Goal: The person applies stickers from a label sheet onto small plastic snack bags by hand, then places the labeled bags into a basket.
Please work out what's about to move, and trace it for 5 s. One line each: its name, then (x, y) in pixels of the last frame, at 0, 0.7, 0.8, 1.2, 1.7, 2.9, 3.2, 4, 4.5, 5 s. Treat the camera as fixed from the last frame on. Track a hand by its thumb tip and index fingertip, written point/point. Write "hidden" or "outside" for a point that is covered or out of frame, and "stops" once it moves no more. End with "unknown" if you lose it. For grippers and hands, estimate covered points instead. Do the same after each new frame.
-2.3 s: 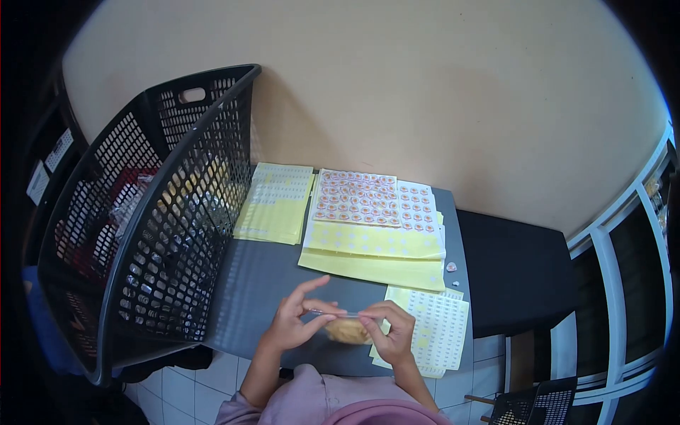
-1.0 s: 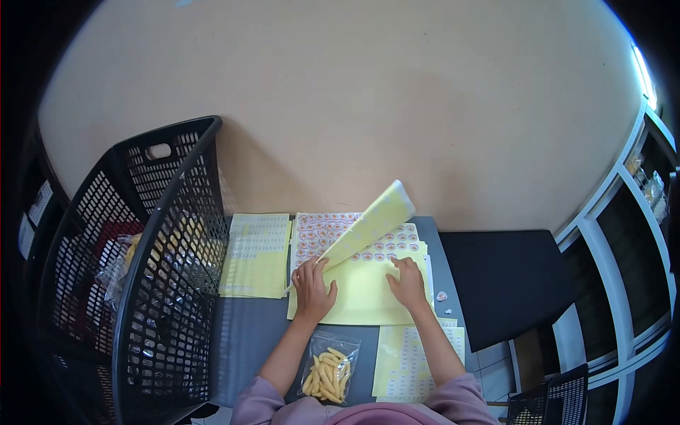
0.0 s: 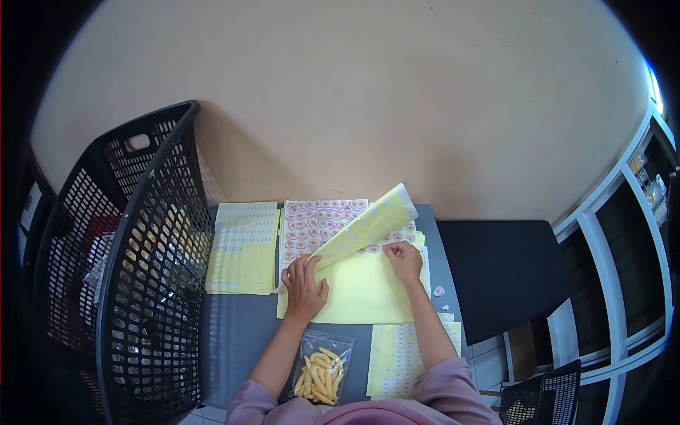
clear bag of yellow snack sticks: (321, 371) (321, 371) (321, 371) (321, 371) (324, 369) (344, 302) (342, 303) (338, 305) (333, 309) (339, 312)
large yellow sheet of round stickers: (359, 229) (359, 229) (359, 231) (354, 256) (354, 262) stops
round pink logo sticker: hidden (406, 248) (406, 249) (459, 271) (363, 356) (353, 326) (352, 325) (346, 321) stops
right hand: (386, 249)/(389, 249) (405, 239)/(404, 243) (405, 238)/(403, 242) (466, 276)/(461, 276) (372, 362)/(374, 364) (352, 333)/(354, 335) (351, 333)/(352, 335) (346, 333)/(353, 315) (344, 335)/(345, 317) (352, 325)/(360, 310)

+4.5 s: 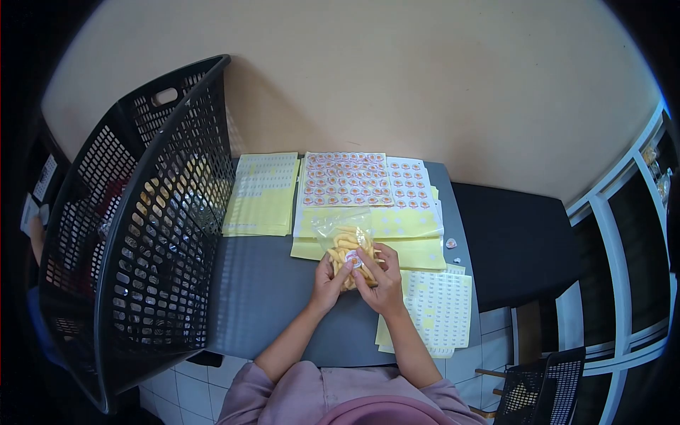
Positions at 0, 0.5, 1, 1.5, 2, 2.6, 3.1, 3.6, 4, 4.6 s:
clear bag of yellow snack sticks: (347, 249) (353, 253) (360, 260) (368, 275) (373, 281) (373, 278) (376, 276) (377, 290) stops
round pink logo sticker: (354, 258) (358, 261) (362, 266) (365, 272) (369, 277) (369, 278) (379, 284) hidden hidden hidden
small white label: hidden hidden hidden hidden hidden (406, 314) (408, 317) (378, 270) stops
left hand: (350, 264)/(347, 248) (354, 267)/(350, 250) (357, 268)/(355, 253) (359, 272)/(374, 269) (364, 276)/(378, 273) (367, 278)/(374, 269) (378, 287)/(371, 264) (384, 303)/(373, 265) (383, 305)/(373, 267) (384, 309)/(374, 271)
right hand: (357, 271)/(359, 250) (365, 262)/(373, 245) (426, 300)/(440, 285) (392, 322)/(416, 306) (400, 318)/(411, 312) (398, 320)/(407, 316) (409, 320)/(412, 319) (384, 275)/(387, 274) (383, 277)/(387, 276) (385, 274)/(401, 279)

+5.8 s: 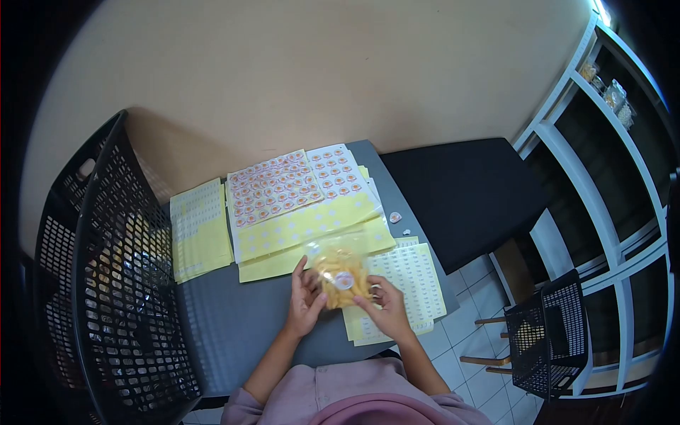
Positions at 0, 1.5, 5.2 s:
left hand: (325, 294)/(305, 260) (335, 309)/(330, 293) (272, 400)/(249, 402)
right hand: (355, 298)/(362, 282) (555, 255)/(556, 257) (460, 344)/(459, 345)

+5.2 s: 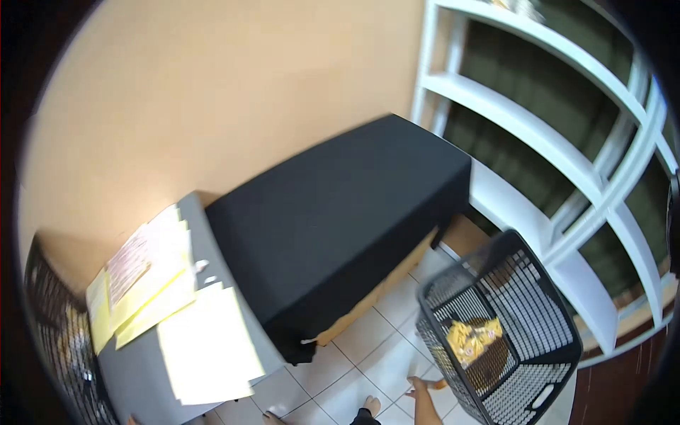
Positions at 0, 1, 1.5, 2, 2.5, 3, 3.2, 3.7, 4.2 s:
clear bag of yellow snack sticks: hidden hidden hidden (67, 330) (67, 334) hidden hidden (77, 321) (113, 357)

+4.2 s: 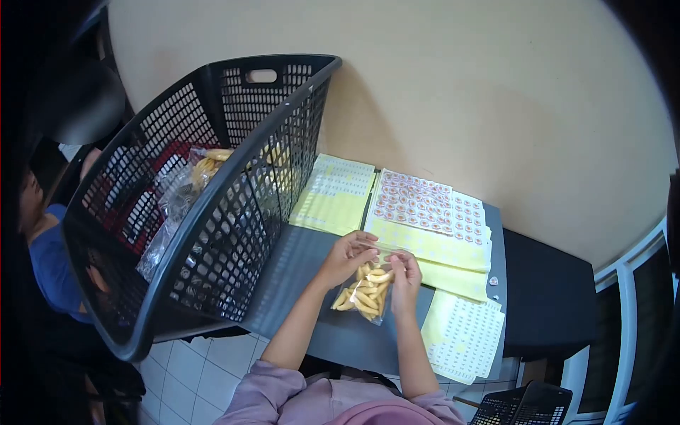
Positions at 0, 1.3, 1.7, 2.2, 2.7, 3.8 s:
clear bag of yellow snack sticks: (365, 289) (369, 283) (370, 282) (371, 279) (372, 275) (375, 267)
left hand: (376, 254)/(377, 240) (376, 260)/(371, 239) (375, 261)/(370, 241) (375, 260)/(367, 233) (374, 259)/(362, 230) (362, 244)/(357, 216)
right hand: (395, 258)/(392, 253) (380, 263)/(381, 260) (381, 262)/(382, 259) (381, 262)/(384, 258) (386, 260)/(386, 258) (405, 255)/(397, 252)

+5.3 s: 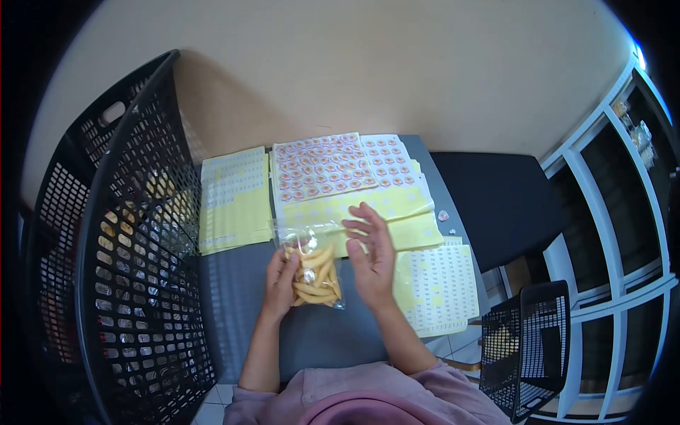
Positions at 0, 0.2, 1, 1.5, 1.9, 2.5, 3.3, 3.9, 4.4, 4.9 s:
clear bag of yellow snack sticks: (312, 268) (315, 270) (337, 275) (335, 277) (344, 277) (334, 279) (331, 275) (335, 272) (321, 271) (310, 269)
large yellow sheet of round stickers: (352, 192) (352, 192) (352, 192) (352, 192) (352, 192) (352, 192) (352, 192) (352, 192) (350, 195) (350, 177)
small white label: hidden hidden hidden hidden (400, 302) (317, 249) (318, 249) (310, 248) (290, 244) (297, 229)
left hand: (296, 256)/(304, 243) (291, 251)/(314, 249) (313, 256)/(336, 257) (314, 258)/(333, 257) (337, 267)/(334, 249) (335, 264)/(327, 246) (335, 267)/(325, 241) (326, 263)/(320, 240) (297, 252)/(306, 242) (293, 233)/(318, 221)
right hand: (352, 238)/(360, 215) (426, 256)/(437, 235) (409, 313)/(422, 303) (413, 312)/(418, 309) (401, 306)/(405, 304) (324, 247)/(327, 245) (323, 247)/(335, 239) (350, 236)/(362, 226) (379, 232)/(379, 226) (375, 213)/(370, 194)

